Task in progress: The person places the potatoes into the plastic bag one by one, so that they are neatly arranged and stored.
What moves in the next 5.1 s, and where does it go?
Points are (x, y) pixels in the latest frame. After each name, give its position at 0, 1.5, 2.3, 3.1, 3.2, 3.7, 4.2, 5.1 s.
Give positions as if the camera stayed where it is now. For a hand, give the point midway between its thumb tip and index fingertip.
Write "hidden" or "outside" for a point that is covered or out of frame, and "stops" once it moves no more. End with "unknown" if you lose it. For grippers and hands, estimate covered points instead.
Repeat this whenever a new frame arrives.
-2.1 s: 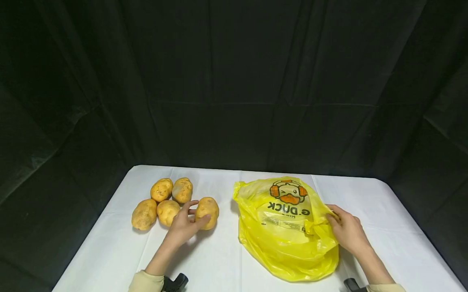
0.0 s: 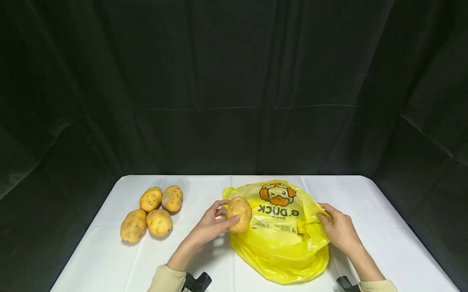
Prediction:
yellow-brown potato: (239, 215) (256, 218) (266, 216) (272, 217) (272, 218) (275, 217) (279, 213) (284, 210)
left hand: (244, 206) (259, 209) (269, 208) (275, 210) (276, 210) (279, 209) (283, 205) (287, 203)

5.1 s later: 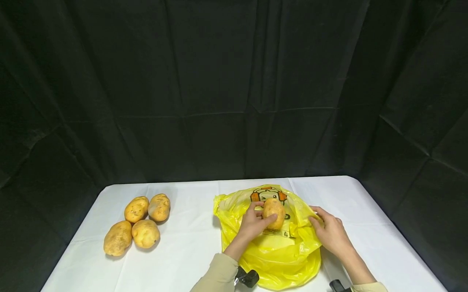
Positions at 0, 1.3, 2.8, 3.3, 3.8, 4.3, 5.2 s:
left hand: (277, 207) (284, 203) (273, 208) (262, 206) (255, 209) (247, 209) (229, 215)

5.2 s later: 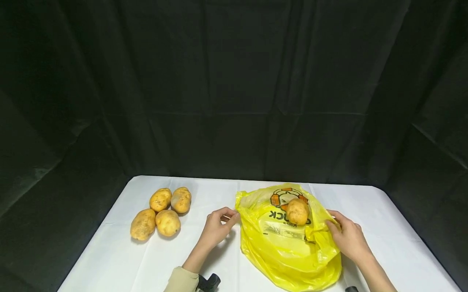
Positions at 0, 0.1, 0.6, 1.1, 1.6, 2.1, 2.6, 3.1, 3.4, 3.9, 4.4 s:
left hand: (247, 212) (244, 212) (235, 213) (229, 214) (222, 217) (213, 220) (203, 216) (191, 215) (184, 216) (179, 216) (179, 215)

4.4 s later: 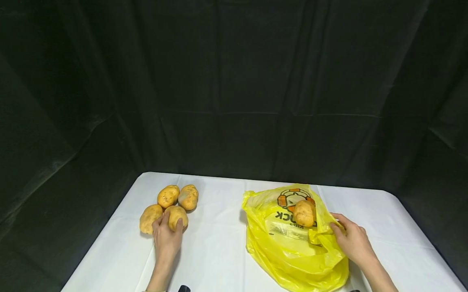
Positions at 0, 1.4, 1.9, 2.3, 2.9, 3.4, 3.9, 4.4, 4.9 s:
yellow-brown potato: (176, 218) (180, 217) (180, 216) (185, 215) (192, 213) (201, 212) (209, 212) (218, 211) (223, 212)
left hand: (186, 212) (189, 212) (188, 211) (192, 210) (199, 207) (207, 206) (215, 206) (224, 205) (228, 206)

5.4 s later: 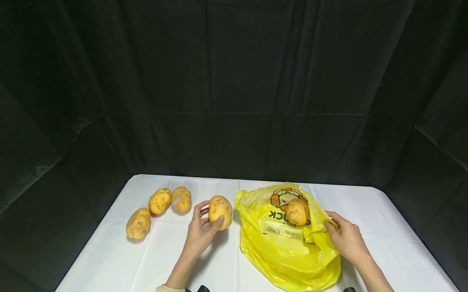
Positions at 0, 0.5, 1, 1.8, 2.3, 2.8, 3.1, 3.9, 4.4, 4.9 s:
yellow-brown potato: (220, 213) (227, 213) (232, 212) (241, 211) (246, 210) (251, 209) (256, 208) (263, 208) (267, 209) (270, 209)
left hand: (226, 206) (234, 206) (238, 205) (246, 205) (252, 203) (257, 202) (261, 201) (268, 201) (273, 201) (276, 201)

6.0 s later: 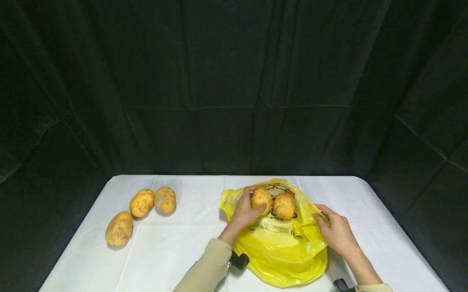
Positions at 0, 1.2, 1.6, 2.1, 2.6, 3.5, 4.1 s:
left hand: (268, 193) (267, 192) (265, 193) (259, 206) (250, 206) (220, 200) (206, 199)

